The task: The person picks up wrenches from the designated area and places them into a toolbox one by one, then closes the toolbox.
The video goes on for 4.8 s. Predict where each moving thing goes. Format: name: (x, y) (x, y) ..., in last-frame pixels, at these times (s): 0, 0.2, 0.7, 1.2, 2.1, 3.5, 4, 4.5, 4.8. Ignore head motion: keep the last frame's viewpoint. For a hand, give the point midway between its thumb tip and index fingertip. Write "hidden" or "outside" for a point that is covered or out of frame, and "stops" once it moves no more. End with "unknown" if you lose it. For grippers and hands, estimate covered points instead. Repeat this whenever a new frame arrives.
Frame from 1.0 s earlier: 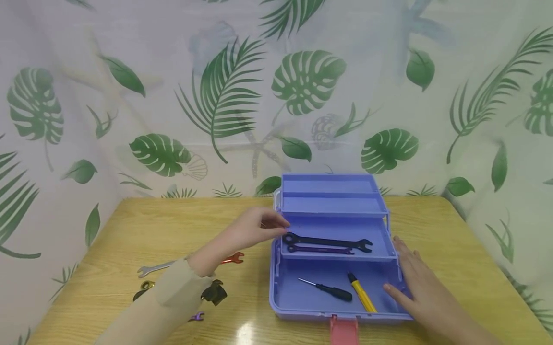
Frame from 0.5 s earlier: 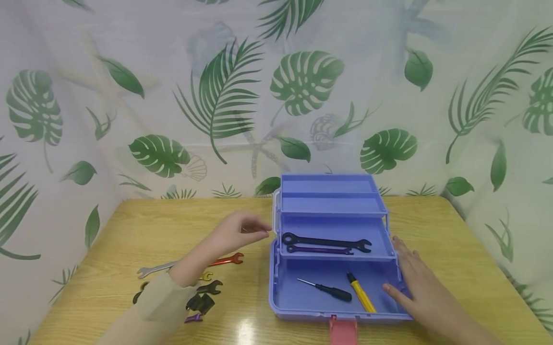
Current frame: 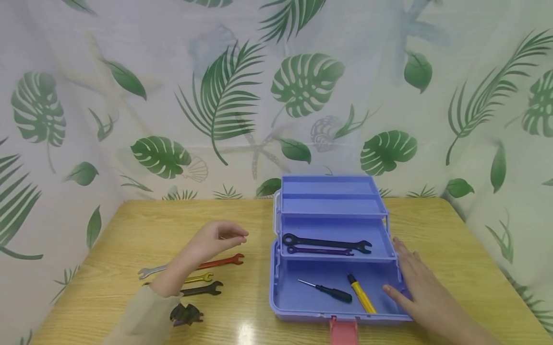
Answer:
left hand: (258, 232) (251, 232) (239, 239) (225, 241) (200, 244) (189, 256) stops

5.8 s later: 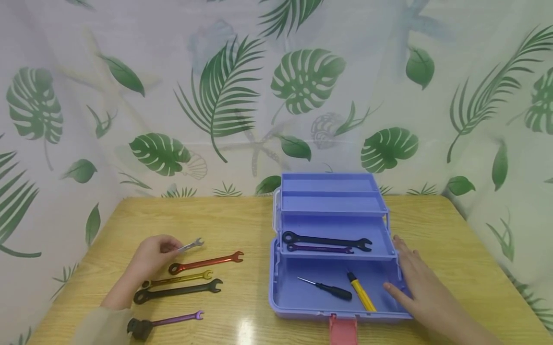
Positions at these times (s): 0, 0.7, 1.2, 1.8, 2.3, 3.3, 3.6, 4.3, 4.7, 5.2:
silver wrench: (178, 252) (200, 244) (218, 242) (242, 241) (269, 239) (308, 240) (315, 243) (320, 244) (325, 242) (326, 242)
left hand: (198, 245) (217, 238) (234, 237) (256, 237) (278, 235) (316, 233) (323, 234) (327, 234) (331, 233) (332, 233)

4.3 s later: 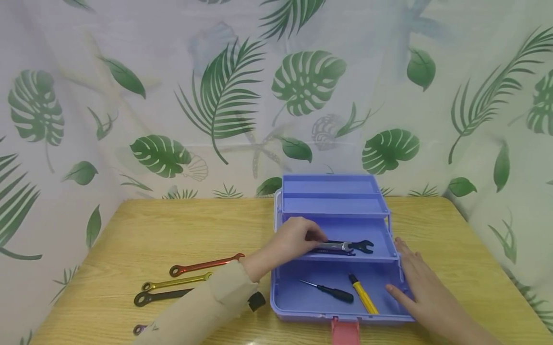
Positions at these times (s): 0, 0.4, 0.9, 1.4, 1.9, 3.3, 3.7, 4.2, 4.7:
left hand: (328, 235) (332, 235) (334, 234) (330, 229) (322, 227) (276, 229) (259, 230) (246, 233) (240, 242)

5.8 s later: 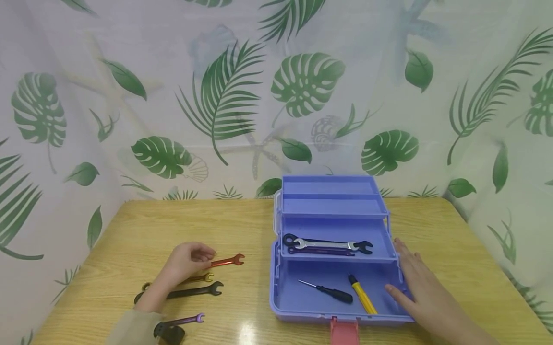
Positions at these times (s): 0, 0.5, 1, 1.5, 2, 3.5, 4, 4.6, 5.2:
red wrench: (210, 265) (207, 264) (207, 264) (208, 265) (208, 264) (221, 256) (233, 250) (248, 242) (267, 239)
left hand: (228, 252) (228, 255) (228, 257) (229, 258) (228, 257) (237, 247) (244, 241) (255, 234) (274, 233)

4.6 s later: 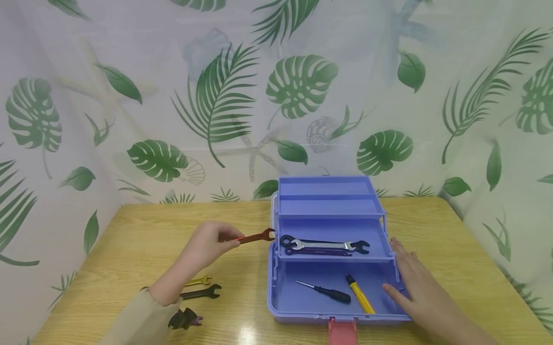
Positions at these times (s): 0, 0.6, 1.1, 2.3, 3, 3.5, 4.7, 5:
red wrench: (239, 241) (260, 239) (281, 237) (320, 235) stops
left hand: (252, 236) (271, 234) (290, 231) (325, 229) (329, 230) (329, 228) (318, 224) (310, 221)

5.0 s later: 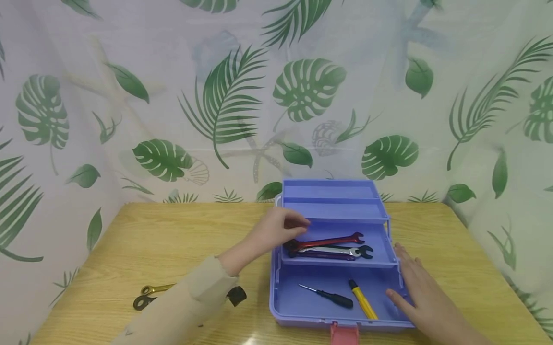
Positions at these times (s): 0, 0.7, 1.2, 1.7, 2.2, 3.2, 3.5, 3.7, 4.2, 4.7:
gold wrench: (164, 287) (164, 287) (164, 287) (164, 287) (164, 287) (164, 287) (164, 287) (164, 287) (164, 287) (179, 284)
left hand: (314, 224) (285, 221) (261, 226) (239, 234) (221, 245) (204, 262) (203, 265) (204, 267) (205, 271) (204, 275)

